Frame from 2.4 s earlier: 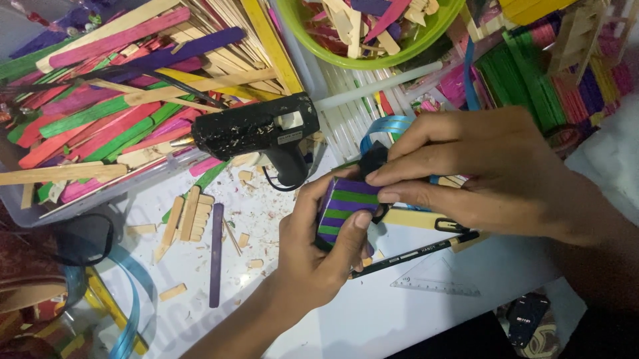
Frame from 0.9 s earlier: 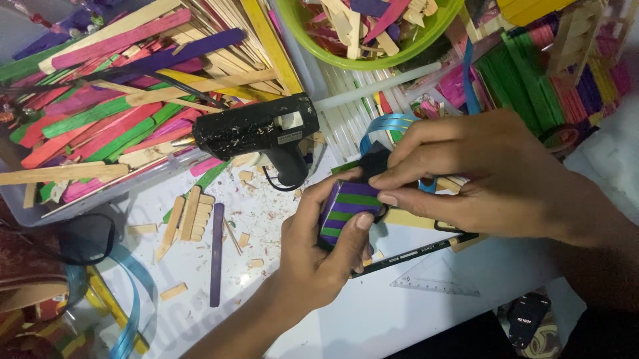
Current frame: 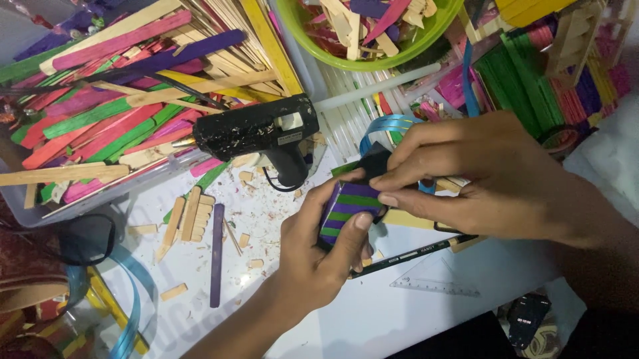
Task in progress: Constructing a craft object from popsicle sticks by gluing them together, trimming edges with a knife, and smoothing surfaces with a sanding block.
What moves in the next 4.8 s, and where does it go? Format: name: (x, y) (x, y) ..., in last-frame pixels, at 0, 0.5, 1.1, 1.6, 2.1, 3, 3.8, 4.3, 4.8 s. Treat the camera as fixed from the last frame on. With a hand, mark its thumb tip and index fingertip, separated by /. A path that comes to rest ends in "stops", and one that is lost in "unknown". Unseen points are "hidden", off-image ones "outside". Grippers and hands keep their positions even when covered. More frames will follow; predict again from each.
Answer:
purple and green striped popsicle-stick box: (348, 213) (347, 214) (346, 214) (343, 214) (345, 222) (362, 220) (369, 214) (381, 219) (364, 211)
left hand: (366, 218)/(361, 178) (365, 218)/(361, 180) (364, 217)/(361, 181) (349, 209)/(356, 180) (341, 209)/(347, 189) (331, 212)/(335, 203) (349, 224)/(344, 183) (289, 214)/(317, 248) (342, 216)/(328, 194)
right hand: (387, 206)/(373, 182) (382, 200)/(372, 184) (378, 202)/(371, 183) (378, 200)/(367, 185) (366, 205)/(359, 188) (374, 211)/(362, 182) (382, 199)/(375, 171) (398, 186)/(389, 171) (384, 198)/(372, 164)

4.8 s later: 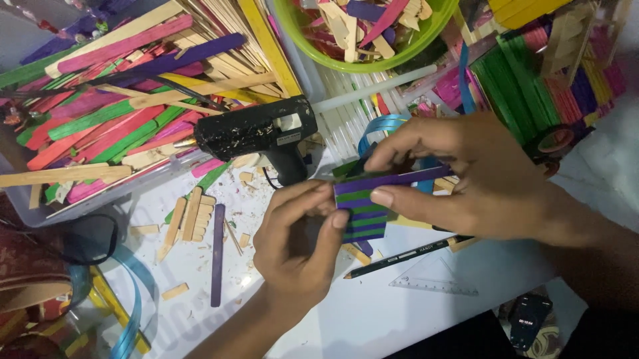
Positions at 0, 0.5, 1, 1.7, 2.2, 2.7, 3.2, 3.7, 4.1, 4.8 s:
purple and green striped popsicle-stick box: (361, 209) (361, 213) (362, 214) (361, 205) (353, 217) (356, 224) (352, 224) (353, 235) (336, 231) (323, 230)
dark gray sandpaper square: (361, 165) (361, 165) (361, 165) (361, 165) (361, 165) (361, 165) (361, 165) (361, 165) (361, 165) (400, 155)
looped blue satin ribbon: (386, 123) (386, 123) (386, 123) (386, 123) (386, 123) (386, 123) (386, 123) (386, 123) (386, 123) (428, 104)
left hand: (340, 215)/(326, 193) (338, 212)/(336, 193) (338, 214)/(338, 198) (316, 209)/(313, 205) (329, 207)/(321, 180) (323, 215)/(324, 202) (290, 222)/(316, 190) (347, 217)/(343, 191) (311, 219)/(319, 215) (313, 207)/(327, 216)
right hand: (380, 196)/(369, 163) (370, 192)/(372, 179) (370, 197)/(373, 185) (378, 186)/(384, 163) (374, 203)/(361, 170) (376, 206)/(358, 181) (376, 240)/(372, 218) (393, 256)/(386, 248) (443, 188)/(416, 176) (423, 183)/(406, 174)

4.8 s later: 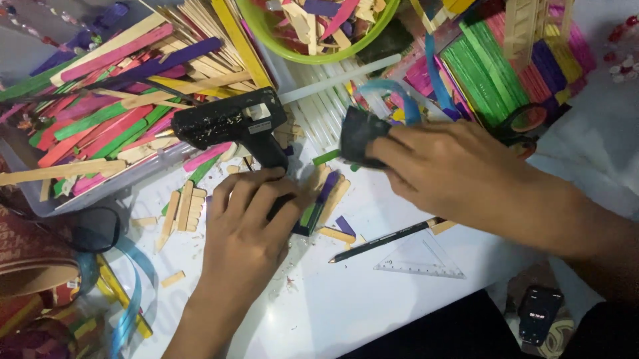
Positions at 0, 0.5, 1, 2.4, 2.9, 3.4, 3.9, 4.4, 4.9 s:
purple and green striped popsicle-stick box: (301, 212) (319, 202) (321, 209) (304, 216) (292, 208) stops
pale yellow utility knife: hidden hidden (472, 146) (352, 195) (355, 186) (367, 167) (368, 191) (362, 201) (358, 205)
dark gray sandpaper square: (364, 138) (368, 141) (378, 119) stops
looped blue satin ribbon: (391, 90) (379, 104) (394, 74) stops
left hand: (291, 192)/(302, 199) (308, 182)/(321, 178) (337, 229)/(325, 186) (305, 236)/(308, 206) (296, 224)/(313, 200) (297, 219)/(312, 202) (287, 234)/(316, 210) (302, 231)/(316, 210) (309, 223)/(318, 204)
right hand: (397, 166)/(379, 158) (400, 165)/(386, 149) (468, 167)/(455, 130) (358, 198)/(325, 184) (355, 198)/(329, 176) (375, 177)/(346, 160) (394, 206)/(364, 181) (408, 214)/(358, 192) (414, 225)/(356, 194)

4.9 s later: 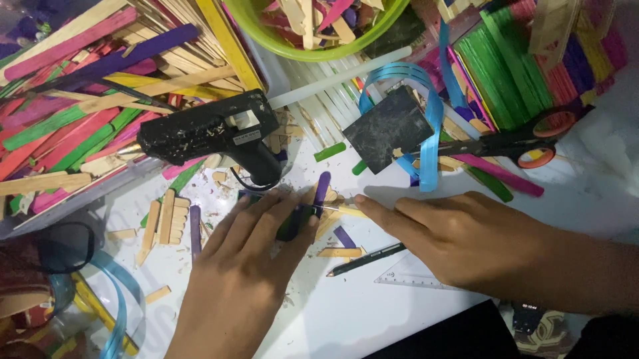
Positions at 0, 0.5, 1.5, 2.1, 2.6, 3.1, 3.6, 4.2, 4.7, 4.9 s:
left hand: (303, 238)/(313, 217) (296, 242)/(309, 219) (299, 240)/(310, 221) (291, 242)/(312, 216) (299, 237)/(308, 218) (284, 244)/(312, 216) (289, 241)/(311, 219) (293, 241)/(314, 215) (302, 239)/(309, 216) (287, 242)/(317, 213)
right hand: (418, 235)/(355, 201) (422, 233)/(355, 201) (423, 229)/(355, 201) (431, 230)/(369, 205) (424, 227)/(354, 201) (439, 233)/(372, 207) (432, 234)/(358, 204) (428, 225)/(352, 202) (429, 228)/(356, 201) (422, 230)/(350, 199)

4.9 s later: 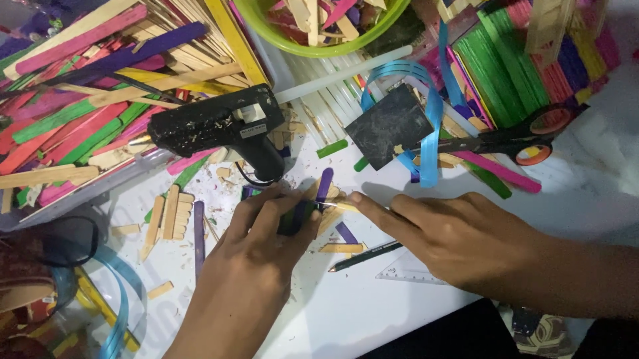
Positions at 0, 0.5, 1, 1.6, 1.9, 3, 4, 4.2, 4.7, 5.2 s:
purple and green striped popsicle-stick box: (288, 213) (287, 215) (288, 214) (288, 214) (288, 215) (301, 233) (302, 238) (301, 242) (317, 258) (327, 264)
pale yellow utility knife: (353, 207) (362, 210) (368, 210) (359, 210) (364, 211) (360, 177) (381, 179) stops
short rounded purple stick tip: hidden hidden hidden hidden hidden (364, 222) (370, 224) (366, 197) (358, 133) (358, 133)
left hand: (289, 238)/(320, 209) (295, 239)/(311, 217) (302, 238)/(313, 215) (292, 242)/(314, 217) (287, 243)/(313, 216) (312, 280)/(330, 251) (331, 271)/(329, 265) (325, 271)/(331, 257) (321, 264)/(338, 235) (346, 284)/(332, 231)
right hand: (422, 226)/(351, 196) (436, 221)/(364, 201) (442, 222)/(372, 203) (423, 235)/(358, 198) (438, 224)/(367, 203) (388, 239)/(371, 175) (356, 245)/(354, 215) (355, 240)/(356, 224) (363, 259)/(355, 237) (359, 253)/(359, 238)

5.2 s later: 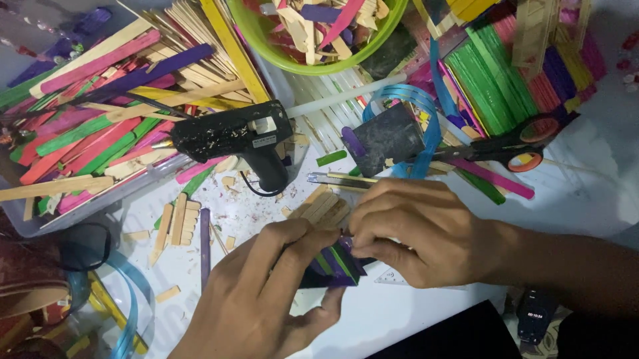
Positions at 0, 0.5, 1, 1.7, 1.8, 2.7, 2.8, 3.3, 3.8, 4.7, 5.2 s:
purple and green striped popsicle-stick box: (324, 263) (297, 245) (330, 260) (340, 268) (340, 268) (319, 263) (322, 263) (319, 259) (319, 251) (323, 238) (320, 199)
left hand: (342, 283)/(329, 232) (320, 263)/(292, 208) (339, 267)/(332, 246) (335, 268)/(334, 251) (335, 265)/(334, 250) (313, 244)/(311, 225) (314, 242)/(305, 221) (313, 239)/(311, 228) (318, 235)/(309, 224) (339, 240)/(320, 219) (323, 250)/(287, 187)
right hand: (354, 253)/(354, 239) (414, 227)/(407, 211) (349, 275)/(348, 230) (351, 286)/(345, 244) (350, 288)/(345, 243) (356, 280)/(339, 212) (354, 278)/(341, 221) (351, 276)/(342, 233) (354, 275)/(341, 208) (351, 233)/(345, 216) (359, 223)/(379, 215)

